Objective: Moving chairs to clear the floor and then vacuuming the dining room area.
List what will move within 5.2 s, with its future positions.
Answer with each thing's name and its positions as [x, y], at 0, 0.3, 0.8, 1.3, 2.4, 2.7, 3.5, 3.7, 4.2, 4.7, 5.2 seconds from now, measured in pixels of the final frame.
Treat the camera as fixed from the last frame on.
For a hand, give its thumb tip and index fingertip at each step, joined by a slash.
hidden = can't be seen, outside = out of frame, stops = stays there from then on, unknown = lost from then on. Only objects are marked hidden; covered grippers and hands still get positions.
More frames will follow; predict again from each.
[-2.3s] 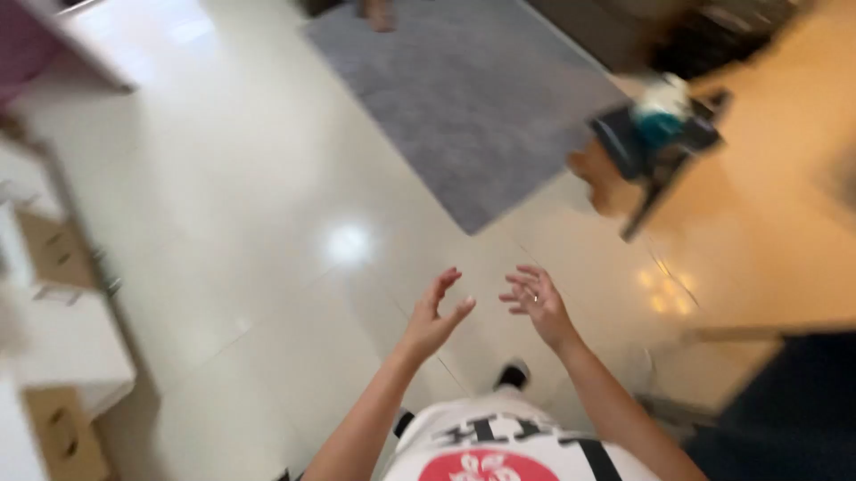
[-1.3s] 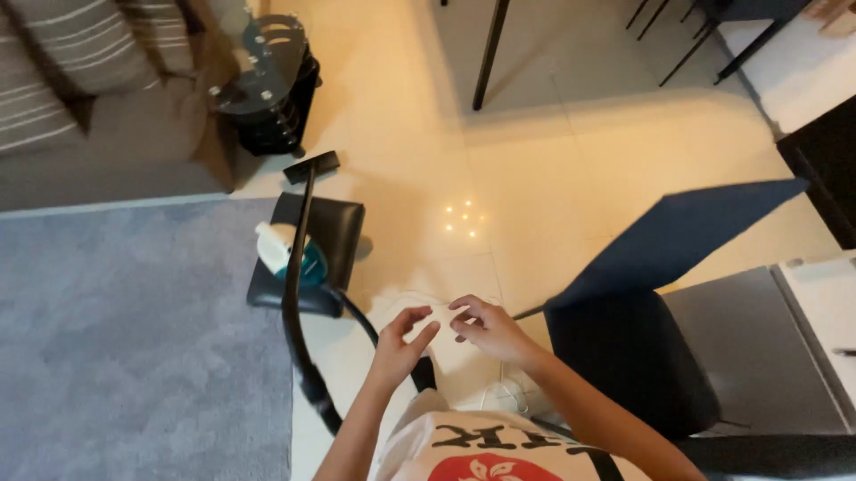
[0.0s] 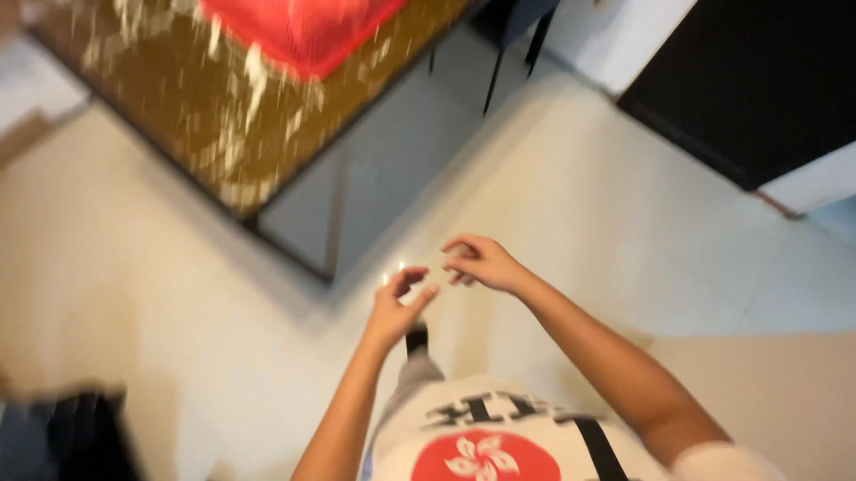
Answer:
dark gray dining chair: [515, 27] [515, 27] [515, 27] [515, 27] [509, 70] [487, 128] [445, 323] [441, 393] outside outside outside
left hand: [437, 287]/[426, 270] [543, 102]/[538, 92] outside outside outside [654, 31]/[636, 61] [592, 268]/[593, 296] [595, 391]/[593, 407] outside outside outside
right hand: [449, 262]/[442, 250] [573, 139]/[569, 137] outside outside outside outside [411, 249]/[404, 232] [395, 397]/[387, 377] outside outside outside

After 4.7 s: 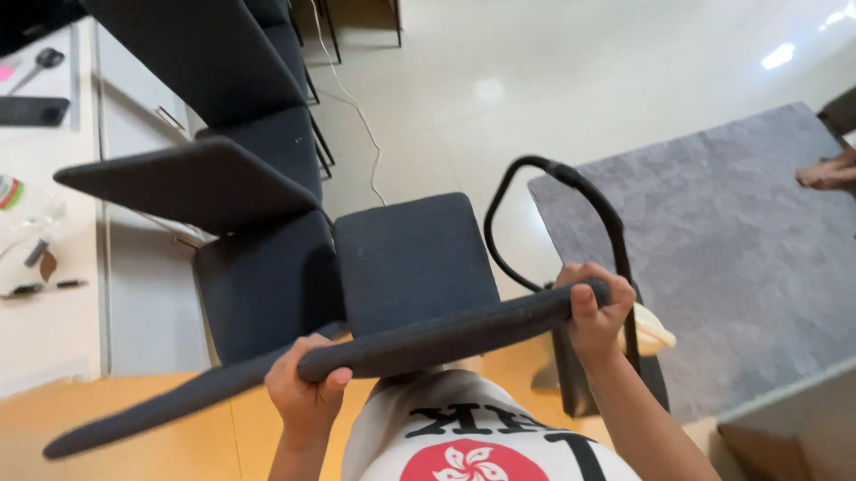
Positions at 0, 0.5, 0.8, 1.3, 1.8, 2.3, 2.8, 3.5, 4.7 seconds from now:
dark gray dining chair: [428, 310] [389, 170] [387, 82] outside outside outside outside outside hidden
left hand: [345, 377]/[336, 356] [307, 147]/[306, 168] [303, 32]/[306, 62] outside outside outside outside outside [540, 379]/[537, 399]
right hand: [581, 291]/[572, 303] [485, 86]/[495, 126] outside/[478, 18] outside outside outside outside outside [519, 394]/[524, 415]

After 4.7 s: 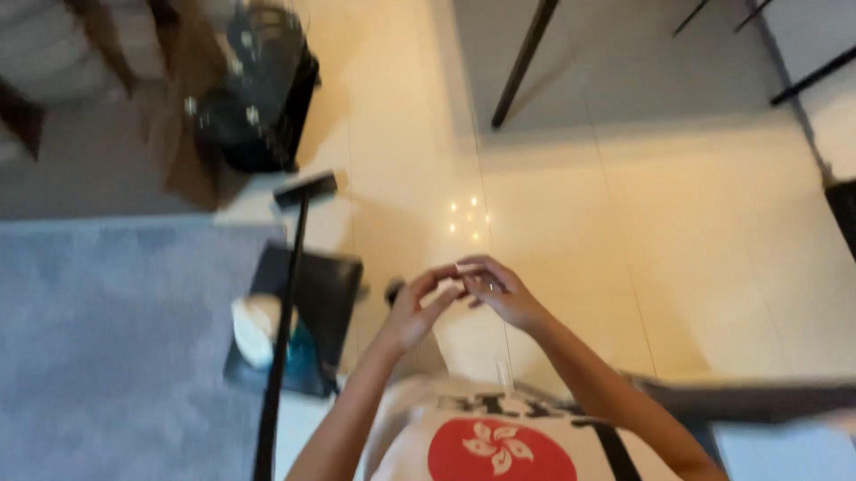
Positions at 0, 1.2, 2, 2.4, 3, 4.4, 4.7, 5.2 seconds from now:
left hand: [457, 289]/[459, 272] outside outside outside outside outside outside outside
right hand: [466, 281]/[462, 262] outside outside outside outside outside outside outside

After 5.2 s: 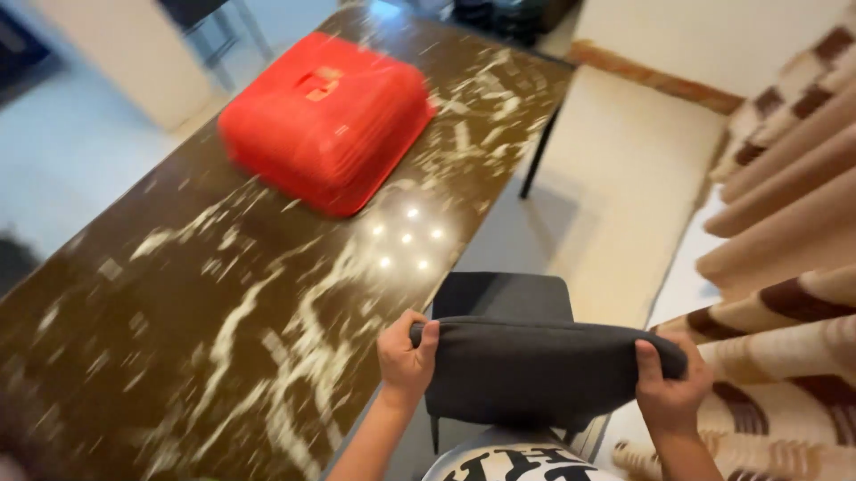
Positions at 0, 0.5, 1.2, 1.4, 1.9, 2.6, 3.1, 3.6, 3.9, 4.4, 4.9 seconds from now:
dark gray dining chair: [522, 354] [593, 252] [659, 113] [663, 67] outside outside outside outside outside outside outside
left hand: [432, 325]/[428, 335] [589, 106]/[572, 137] outside outside outside outside outside outside outside outside outside
right hand: [643, 340]/[651, 346] [771, 175]/[768, 198] [801, 20]/[800, 38] outside outside outside outside outside outside outside outside

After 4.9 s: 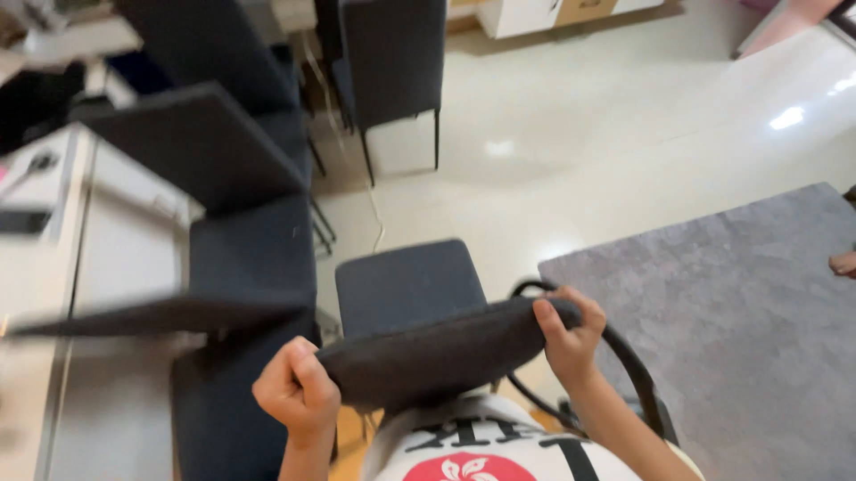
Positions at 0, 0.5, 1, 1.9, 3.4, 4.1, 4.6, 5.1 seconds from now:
dark gray dining chair: [423, 334] [440, 193] [435, 172] [440, 183] [439, 148] stops
teal and white vacuum cleaner with black hose and wand: [653, 460] [653, 460] [653, 460] [653, 460] [653, 460] [655, 437] [643, 437] [634, 437]
left hand: [294, 350]/[318, 362] [352, 93]/[357, 119] [377, 92]/[375, 115] [384, 131]/[381, 150] [655, 342]/[679, 327] [677, 431]/[689, 425] [705, 436]/[675, 405] outside/[662, 455]
right hand: [542, 302]/[540, 315] [510, 108]/[507, 132] [513, 92]/[509, 116] [506, 149]/[503, 159] [590, 427]/[587, 427] [708, 462]/[699, 456] [706, 457]/[703, 445] [680, 437]/[688, 449]

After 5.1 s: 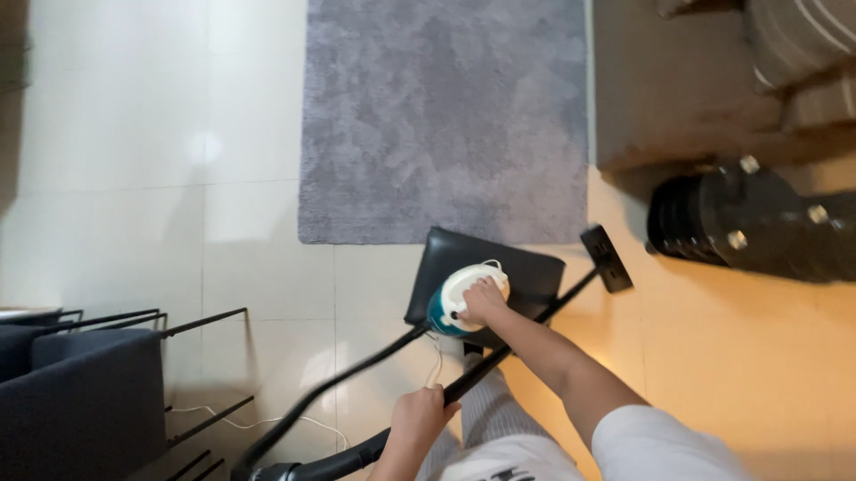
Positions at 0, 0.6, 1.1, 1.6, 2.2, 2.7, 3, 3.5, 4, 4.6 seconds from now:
teal and white vacuum cleaner with black hose and wand: [467, 299] [508, 400] outside outside outside [836, 452] outside [853, 435] outside [833, 380]
left hand: [461, 409]/[435, 412] outside outside outside outside outside outside outside outside outside
right hand: [454, 316]/[470, 303] [511, 448]/[530, 434] outside outside outside outside outside outside outside outside

